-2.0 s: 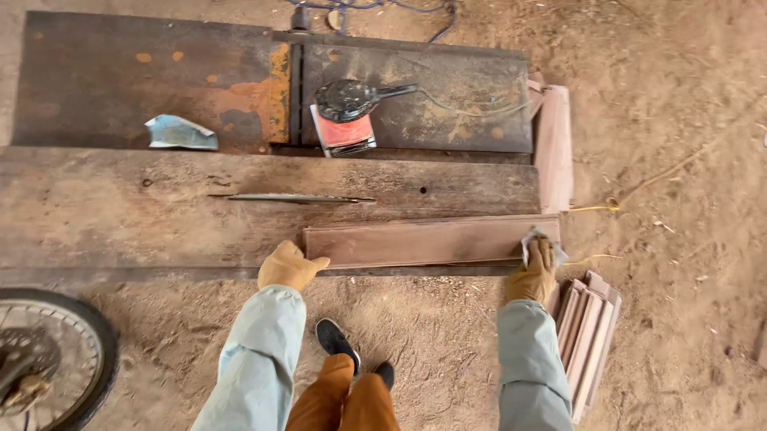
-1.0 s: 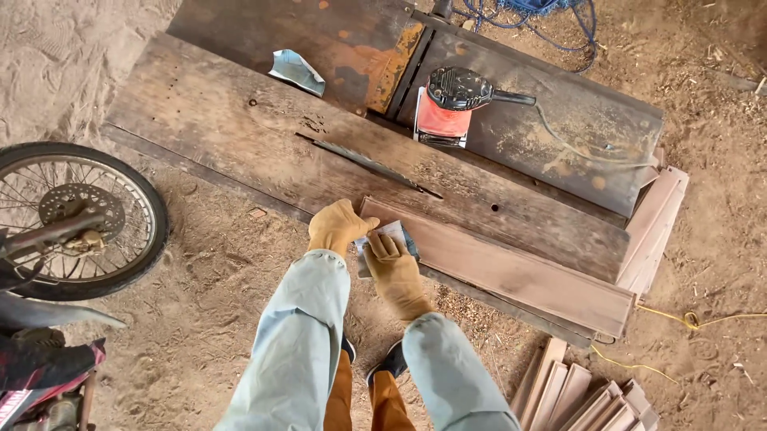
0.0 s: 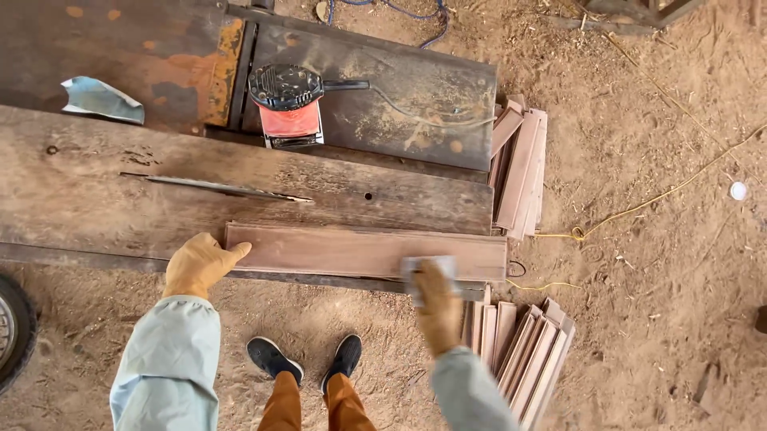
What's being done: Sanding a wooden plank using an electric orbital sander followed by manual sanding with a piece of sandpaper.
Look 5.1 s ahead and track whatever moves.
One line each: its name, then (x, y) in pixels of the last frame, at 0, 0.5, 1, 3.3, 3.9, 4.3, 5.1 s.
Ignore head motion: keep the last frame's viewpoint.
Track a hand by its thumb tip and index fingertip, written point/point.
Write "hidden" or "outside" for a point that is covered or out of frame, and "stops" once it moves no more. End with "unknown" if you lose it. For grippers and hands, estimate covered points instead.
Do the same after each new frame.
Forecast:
long reddish wooden plank: (366, 253) (347, 243) (343, 245) (317, 236) (317, 236) (370, 241) (325, 226)
red and black electric sander: (289, 104) (289, 104) (289, 104) (496, 269) (552, 319) (578, 343) (447, 265)
white and blue folded sandpaper: (429, 274) (453, 258) (321, 241) outside stops
left hand: (247, 246)/(215, 253) (230, 240)/(203, 247) (215, 227)/(220, 243) unknown
right hand: (419, 280)/(417, 267) (444, 270)/(444, 247) (349, 266)/(342, 237) (486, 278)/(522, 236) unknown

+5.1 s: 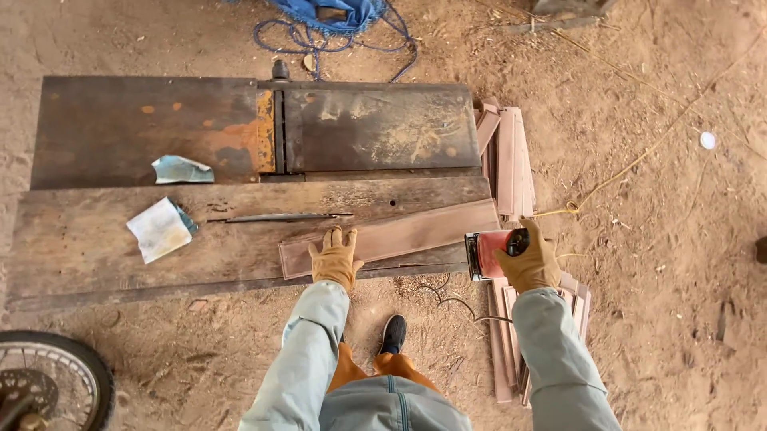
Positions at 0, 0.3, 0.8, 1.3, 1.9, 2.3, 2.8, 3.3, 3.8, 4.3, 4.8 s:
long reddish wooden plank: (389, 238) (398, 236) (409, 237) (409, 238) (416, 239) (406, 241) (415, 233) (415, 231) (409, 232) (408, 236) (417, 238)
red and black electric sander: (496, 253) (490, 226) (481, 217) (438, 231) (349, 252) (389, 241) (484, 214) (505, 210) (458, 218) (389, 239) (338, 255)
left hand: (363, 264)/(352, 228) (326, 270)/(307, 238) (332, 275)/(308, 245) (335, 273)/(311, 242) (321, 276)/(305, 246) (327, 277)/(302, 248) (330, 271)/(302, 245) (331, 269)/(302, 242) (331, 268)/(303, 241) (330, 271)/(303, 243) (307, 269)/(308, 241)
right hand: (496, 252)/(523, 220) (490, 229)/(511, 196) (479, 218)/(492, 189) (437, 226)/(449, 202) (337, 242)/(356, 227) (380, 233)/(399, 216) (485, 209)/(497, 192) (506, 206)/(520, 187) (457, 215)/(471, 191) (389, 235)/(400, 211) (332, 250)/(348, 225)

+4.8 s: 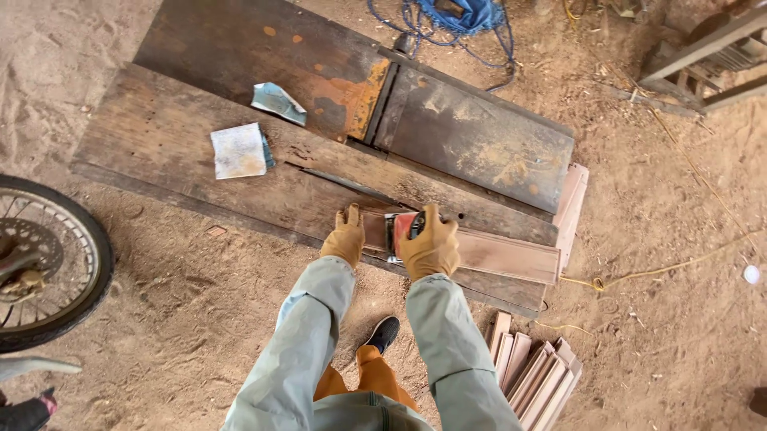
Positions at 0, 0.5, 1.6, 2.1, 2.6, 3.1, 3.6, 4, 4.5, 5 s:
red and black electric sander: (406, 235) (480, 242) (523, 241) (448, 236) (394, 231) (414, 235) (504, 239) (550, 243) (508, 240) (431, 234)
left hand: (350, 236)/(359, 211) (349, 234)/(358, 211) (353, 230)/(361, 209) (354, 233)/(361, 211) (356, 239)/(357, 215) (353, 237)/(349, 213) (373, 248)/(339, 208) (369, 246)/(347, 213) (377, 247)/(345, 210) (350, 245)/(348, 214)
right hand: (403, 228)/(426, 211) (483, 234)/(504, 224) (526, 238)/(547, 222) (449, 232)/(469, 211) (393, 229)/(416, 207) (414, 230)/(437, 211) (508, 237)/(530, 220) (555, 241)/(573, 229) (510, 236)/(532, 221) (431, 231)/(451, 211)

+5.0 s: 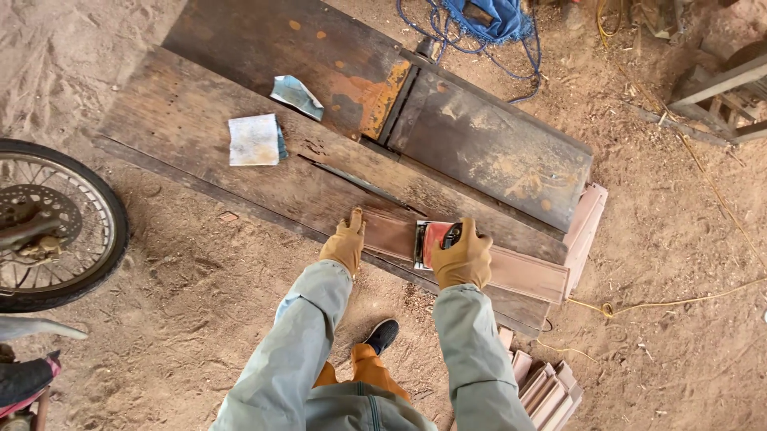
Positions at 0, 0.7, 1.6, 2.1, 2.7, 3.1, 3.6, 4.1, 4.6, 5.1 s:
red and black electric sander: (437, 243) (433, 246) (550, 270) (495, 259) (400, 237) (406, 236) (502, 262) (562, 275) (522, 259) (454, 248)
left hand: (356, 245)/(357, 214) (368, 249)/(360, 217) (373, 249)/(358, 222) (353, 245)/(359, 221) (352, 242)/(360, 220) (359, 247)/(361, 221) (376, 253)/(353, 217) (378, 250)/(354, 217) (380, 250)/(354, 218) (363, 249)/(359, 221)
right hand: (438, 239)/(460, 222) (431, 240)/(456, 227) (556, 270)/(581, 258) (496, 255)/(519, 241) (401, 231)/(423, 214) (406, 232)/(428, 214) (505, 258)/(529, 247) (568, 272)/(590, 262) (527, 257)/(551, 243) (457, 243)/(479, 226)

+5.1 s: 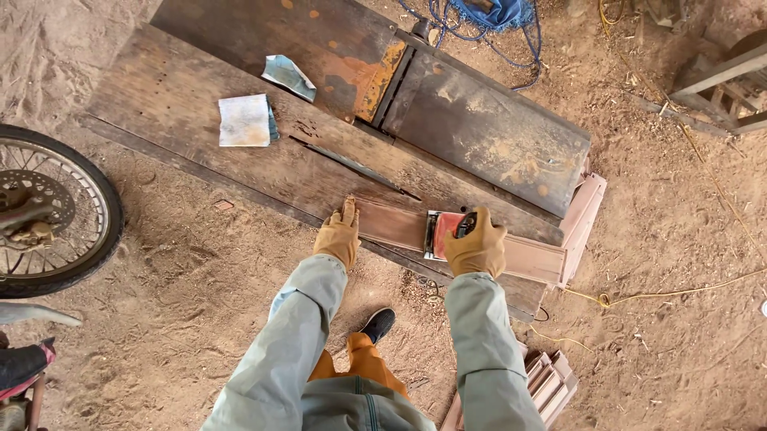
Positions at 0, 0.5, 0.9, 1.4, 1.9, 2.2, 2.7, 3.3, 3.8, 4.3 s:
red and black electric sander: (448, 235) (389, 220) (425, 229) (526, 251) (550, 262) (516, 252) (432, 232) (421, 228) (525, 251) (559, 255)
left hand: (357, 237)/(354, 208) (341, 233)/(350, 207) (362, 245)/(350, 208) (366, 245)/(347, 209) (369, 246)/(350, 211) (364, 244)/(351, 207) (344, 237)/(352, 209) (343, 238)/(350, 208) (362, 249)/(348, 209) (367, 250)/(354, 209)
right hand: (452, 230)/(474, 213) (389, 208)/(415, 195) (425, 221)/(447, 204) (531, 247)/(552, 234) (553, 257)/(575, 247) (517, 249)/(544, 229) (431, 227)/(454, 210) (423, 224)/(446, 203) (527, 249)/(550, 235) (563, 253)/(586, 239)

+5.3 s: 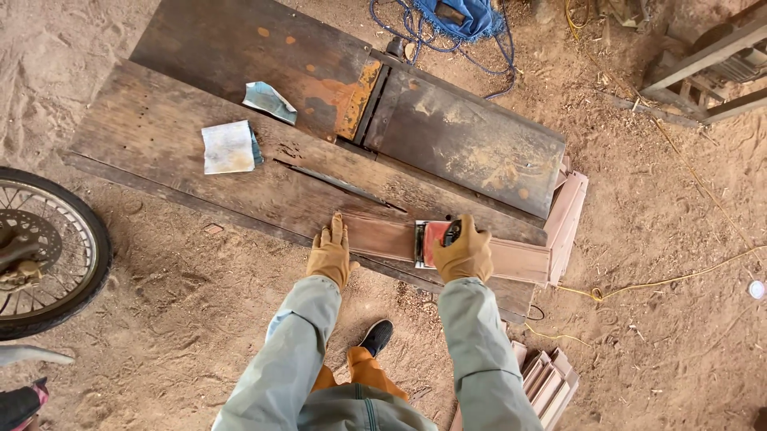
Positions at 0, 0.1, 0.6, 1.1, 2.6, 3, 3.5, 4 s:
long reddish wooden plank: (442, 248) (443, 246) (439, 243) (440, 243) (510, 245) (430, 228) (423, 243) (427, 238)
red and black electric sander: (436, 243) (421, 239) (397, 232) (506, 242) (574, 396) (589, 384) (582, 374) (506, 261)
left hand: (360, 263)/(343, 220) (357, 262)/(342, 220) (356, 263)/(340, 220) (360, 262)/(343, 223) (479, 258)/(460, 255) (456, 251)/(447, 255) (438, 274)/(437, 281) (341, 258)/(339, 228)
right hand: (437, 238)/(461, 219) (422, 235)/(446, 215) (394, 220)/(415, 207) (511, 239)/(530, 224) (576, 400)/(610, 390) (590, 390)/(628, 384) (582, 380)/(623, 368) (509, 263)/(530, 243)

